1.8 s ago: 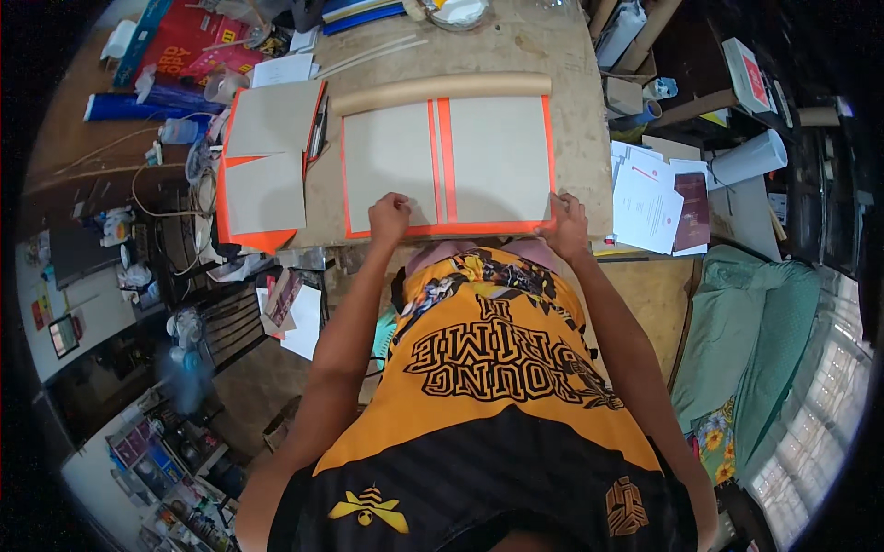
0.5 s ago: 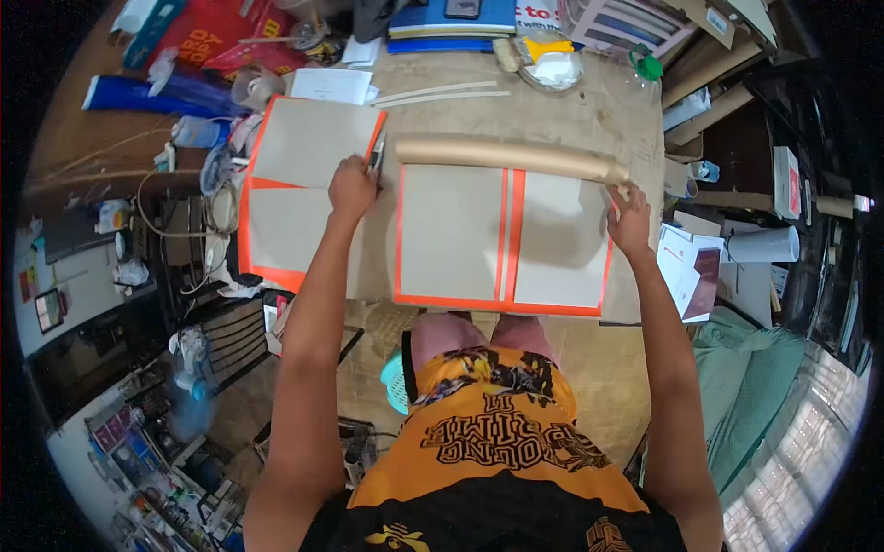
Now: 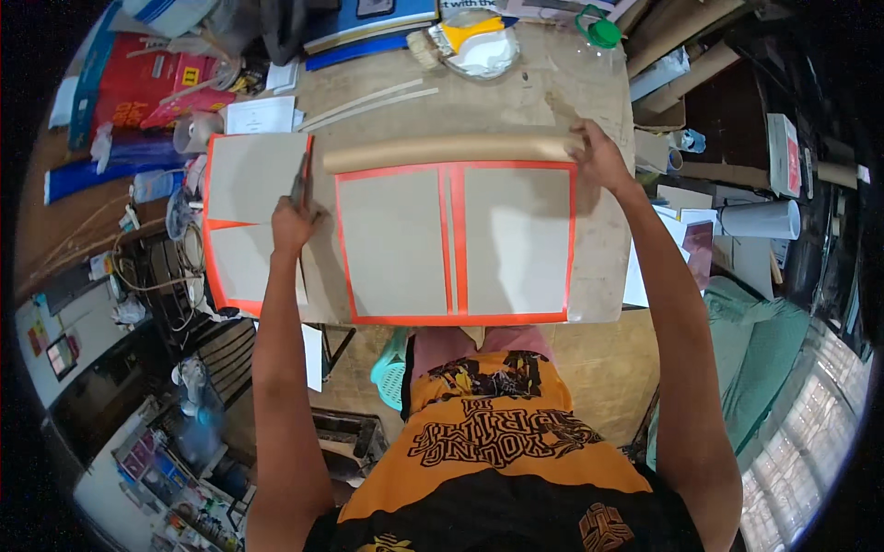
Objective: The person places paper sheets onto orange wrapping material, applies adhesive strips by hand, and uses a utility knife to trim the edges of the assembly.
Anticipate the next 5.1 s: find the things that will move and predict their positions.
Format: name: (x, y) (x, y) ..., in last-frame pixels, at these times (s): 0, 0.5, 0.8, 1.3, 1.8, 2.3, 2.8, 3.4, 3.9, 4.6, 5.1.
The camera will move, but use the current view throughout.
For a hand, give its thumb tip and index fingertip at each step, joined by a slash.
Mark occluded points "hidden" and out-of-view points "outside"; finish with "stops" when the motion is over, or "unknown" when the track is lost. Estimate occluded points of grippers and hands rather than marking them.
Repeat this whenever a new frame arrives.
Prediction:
utility knife: (300, 185) (464, 202) (523, 171) (530, 170) (543, 163) (533, 168) (496, 168) (439, 172) (371, 179) (288, 198) (320, 200)
brown-backed wrapping paper roll: (453, 149) (448, 142) (449, 133) (448, 138) (453, 126) (450, 132) (450, 132) (452, 134) (458, 134) (472, 131) (461, 152)
left hand: (311, 207)/(293, 205) (451, 219)/(452, 196) (512, 181)/(509, 168) (515, 177)/(515, 162) (526, 167)/(523, 160) (514, 171)/(518, 164) (474, 172)/(477, 162) (417, 176)/(424, 165) (355, 187)/(361, 175) (278, 209)/(279, 199) (342, 231)/(314, 213)
right hand: (571, 150)/(569, 126) (575, 141)/(570, 136) (583, 170)/(564, 154) (569, 179)/(557, 162) (572, 162)/(560, 150) (571, 167)/(561, 156) (578, 172)/(564, 154) (586, 175)/(573, 157) (592, 175)/(579, 157) (591, 171)/(579, 153) (453, 172)/(447, 134)

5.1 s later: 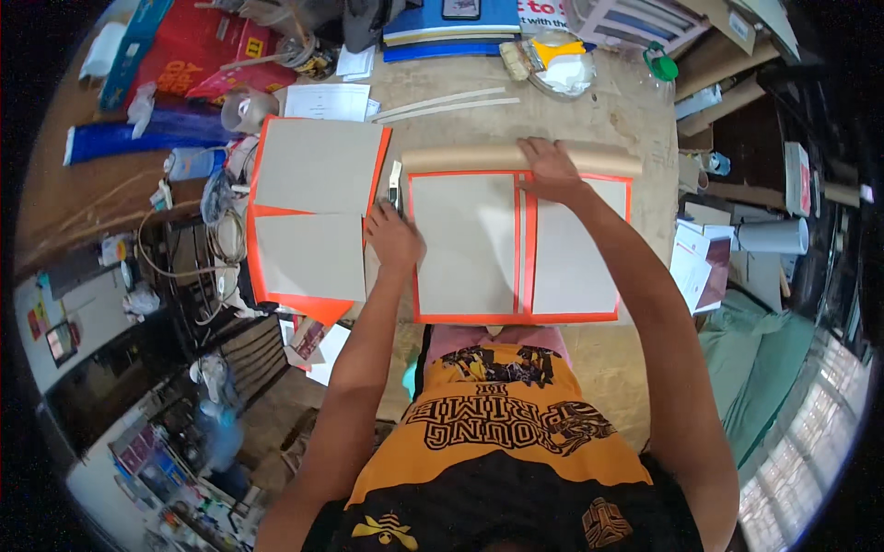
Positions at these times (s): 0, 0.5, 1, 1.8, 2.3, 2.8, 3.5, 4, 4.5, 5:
orange cover with grey boards and spine strip: (521, 246) (521, 246) (521, 246) (521, 246) (506, 243) (510, 256) (323, 213) (320, 216) (288, 231) (244, 239)
utility knife: (394, 188) (384, 213) stops
stack of orange covers with grey boards: (314, 214) (314, 214) (314, 214) (314, 214) (314, 214) (314, 214) (314, 214) (314, 214) (252, 231) (305, 210)
left hand: (411, 221)/(383, 201) (484, 243)/(445, 216) (481, 244)/(442, 218) (481, 245)/(441, 217) (407, 268)/(385, 266) (408, 283)/(400, 289) (324, 299)/(329, 307) (347, 293)/(340, 302) (315, 297)/(315, 299) (324, 252)/(326, 260)
right hand: (524, 174)/(522, 139) (495, 170)/(491, 143) (496, 179)/(484, 155) (531, 184)/(535, 155) (597, 266)/(623, 249) (606, 271)/(616, 275) (356, 127)/(360, 113) (302, 281)/(290, 255) (298, 302)/(281, 280) (255, 254)/(250, 247)

